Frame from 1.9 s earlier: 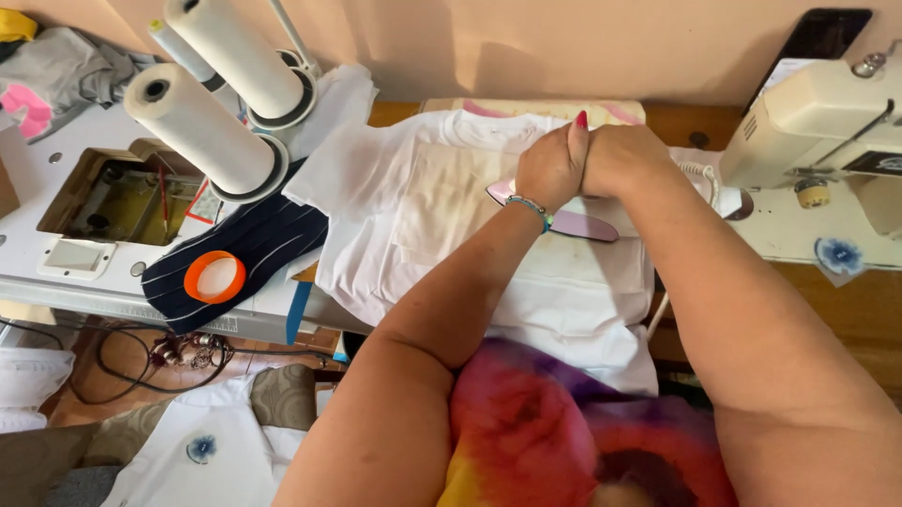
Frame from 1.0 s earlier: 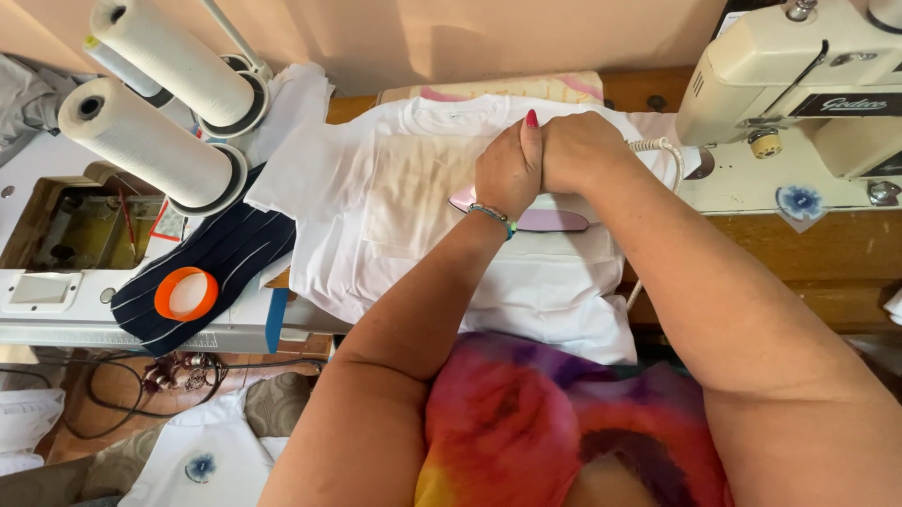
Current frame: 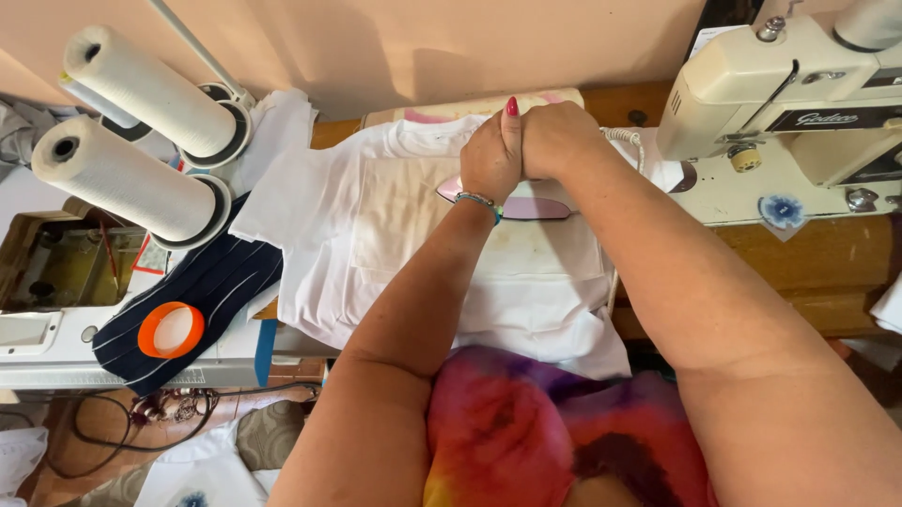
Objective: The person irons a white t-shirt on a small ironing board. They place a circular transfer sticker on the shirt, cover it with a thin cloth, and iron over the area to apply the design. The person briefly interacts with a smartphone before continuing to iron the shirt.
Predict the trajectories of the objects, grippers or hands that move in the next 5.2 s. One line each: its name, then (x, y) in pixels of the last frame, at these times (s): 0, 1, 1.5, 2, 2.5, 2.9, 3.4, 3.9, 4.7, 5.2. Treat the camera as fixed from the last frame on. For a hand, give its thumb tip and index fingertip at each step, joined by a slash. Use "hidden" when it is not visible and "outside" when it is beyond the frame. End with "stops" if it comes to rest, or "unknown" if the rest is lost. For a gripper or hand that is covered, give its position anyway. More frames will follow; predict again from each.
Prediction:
white and pink clothes iron: (527, 189) (529, 208) (531, 215) (532, 211) (530, 193) (528, 185) (528, 195) (530, 203) (533, 216) (527, 202)
left hand: (515, 102)/(522, 124) (513, 121)/(524, 155) (516, 129)/(526, 158) (518, 125)/(528, 152) (517, 107)/(526, 138) (511, 101)/(515, 139) (511, 111)/(517, 149) (515, 119)/(525, 148) (517, 131)/(526, 159) (512, 114)/(522, 144)
right hand: (521, 145)/(525, 154) (528, 167)/(532, 173) (529, 173)/(533, 181) (530, 172)/(535, 180) (528, 148)/(533, 162) (533, 150)/(535, 162) (537, 160)/(538, 169) (534, 172)/(535, 169) (532, 179)/(537, 187) (525, 161)/(530, 171)

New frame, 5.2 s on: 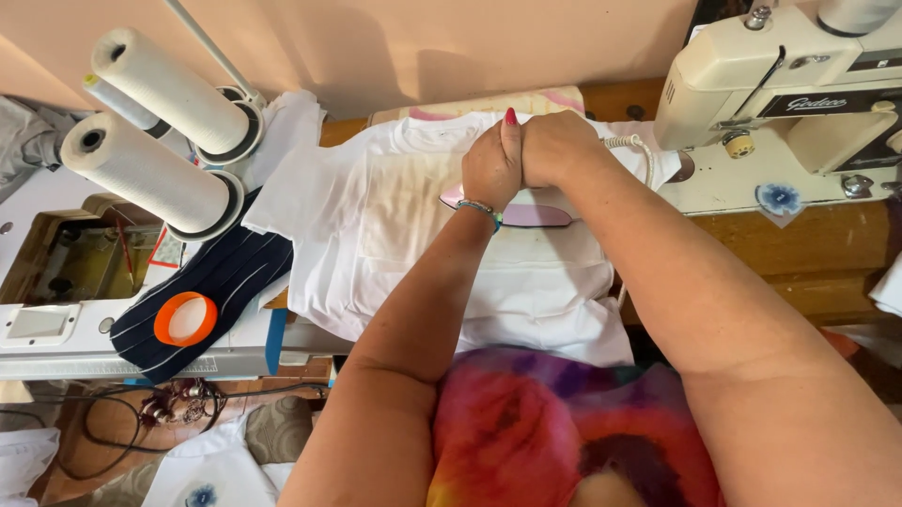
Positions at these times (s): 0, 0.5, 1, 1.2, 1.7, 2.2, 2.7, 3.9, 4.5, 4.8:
right hand: (526, 158)/(531, 168) (527, 138)/(529, 147) (528, 146)/(531, 154) (530, 159)/(533, 162) (526, 167)/(531, 173) (522, 156)/(527, 162) (521, 143)/(525, 147) (527, 175)/(533, 172) (526, 177)/(531, 179) (530, 163)/(533, 169)

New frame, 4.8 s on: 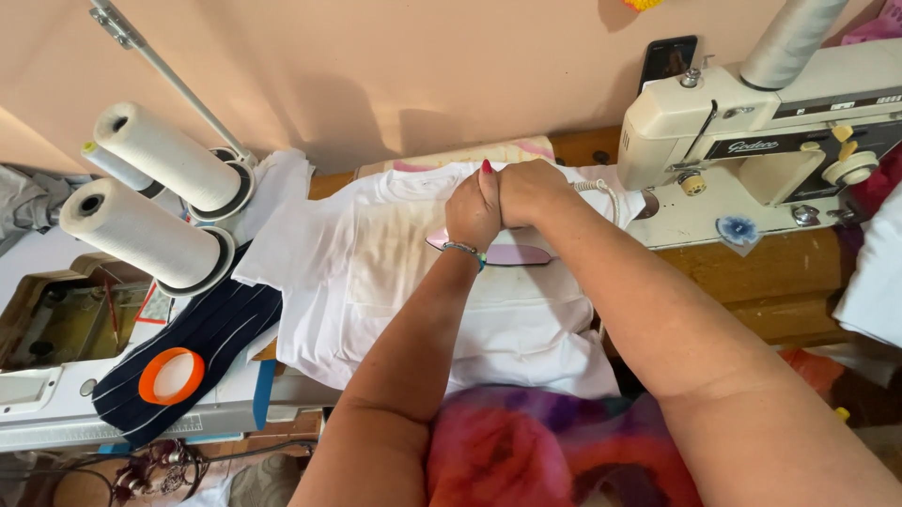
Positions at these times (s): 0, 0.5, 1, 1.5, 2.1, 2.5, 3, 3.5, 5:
white and pink clothes iron: (509, 237) (507, 223) (507, 229) (508, 243) (511, 244) (510, 232) (508, 226) (506, 238) (486, 233)
left hand: (485, 164)/(497, 190) (485, 150)/(497, 176) (485, 157)/(497, 184) (485, 170)/(498, 193) (487, 171)/(498, 194) (486, 160)/(499, 185) (482, 154)/(495, 179) (482, 165)/(494, 190) (459, 162)/(473, 189)
right hand: (506, 204)/(510, 210) (501, 183)/(503, 192) (501, 195)/(507, 198) (506, 211)/(510, 214) (505, 213)/(509, 220) (505, 200)/(508, 201) (499, 190)/(501, 194) (501, 209)/(505, 209) (478, 190)/(481, 202)

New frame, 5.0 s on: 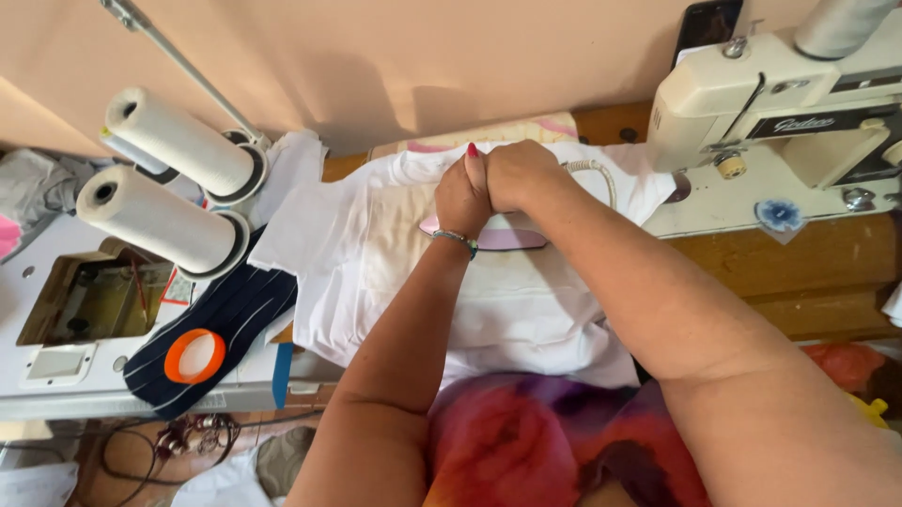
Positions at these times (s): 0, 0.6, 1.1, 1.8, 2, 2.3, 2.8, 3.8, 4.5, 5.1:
white and pink clothes iron: (503, 220) (510, 253) (544, 246) (540, 214) (532, 211) (516, 212) (518, 220) (531, 205) (519, 222) (531, 213)
left hand: (475, 146)/(490, 173) (476, 181)/(493, 202) (515, 172)/(525, 192) (512, 143)/(524, 162) (506, 139)/(519, 159) (489, 141)/(502, 164) (491, 152)/(504, 172) (508, 132)/(519, 155) (493, 152)/(505, 174) (515, 150)/(516, 176)
right hand: (495, 175)/(498, 187) (506, 223)/(511, 227) (536, 214)/(540, 219) (526, 178)/(532, 185) (518, 176)/(526, 181) (502, 181)/(513, 185) (509, 197)/(515, 197) (515, 167)/(522, 181) (510, 204)/(516, 194) (628, 258)/(618, 257)

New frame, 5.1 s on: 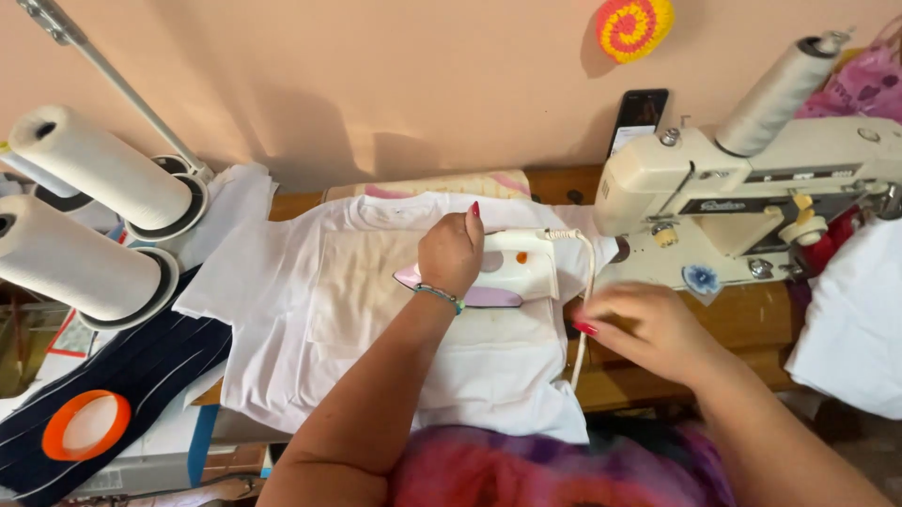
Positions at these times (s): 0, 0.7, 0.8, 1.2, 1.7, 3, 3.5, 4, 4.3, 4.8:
white and pink clothes iron: (488, 272) (473, 255) (475, 256) (466, 253) (468, 259) (459, 255) (465, 260) (465, 255) (468, 257) (466, 264)
right hand: (584, 326)/(575, 324) (653, 209)/(665, 190) (639, 185)/(653, 159) (619, 150)/(638, 114) (617, 153)/(650, 118) (626, 147)/(637, 139) (647, 126)/(645, 136) (644, 121)/(644, 127) (642, 123)/(644, 127) (656, 134)/(654, 145)

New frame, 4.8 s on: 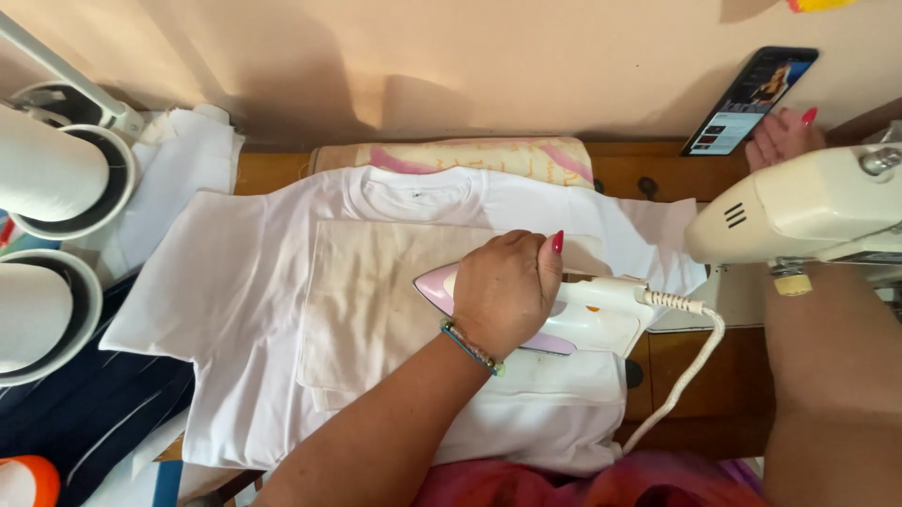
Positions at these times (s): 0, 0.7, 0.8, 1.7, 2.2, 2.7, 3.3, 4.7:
white and pink clothes iron: (540, 307) (544, 309) (545, 314) (528, 291) (542, 300) (541, 301) (543, 317) (546, 354)
left hand: (554, 243)/(538, 275) (552, 239)/(533, 270) (556, 242)/(536, 277) (539, 233)/(524, 268) (557, 244)/(543, 274) (557, 244)/(542, 274) (549, 245)/(533, 268) (546, 259)/(526, 282)
right hand: (805, 116)/(788, 128) (788, 281)/(788, 257) (772, 194)/(788, 171) (777, 97)/(773, 99) (785, 92)/(773, 94) (791, 97)/(769, 95) (789, 380)/(793, 375) (581, 279)/(570, 270)

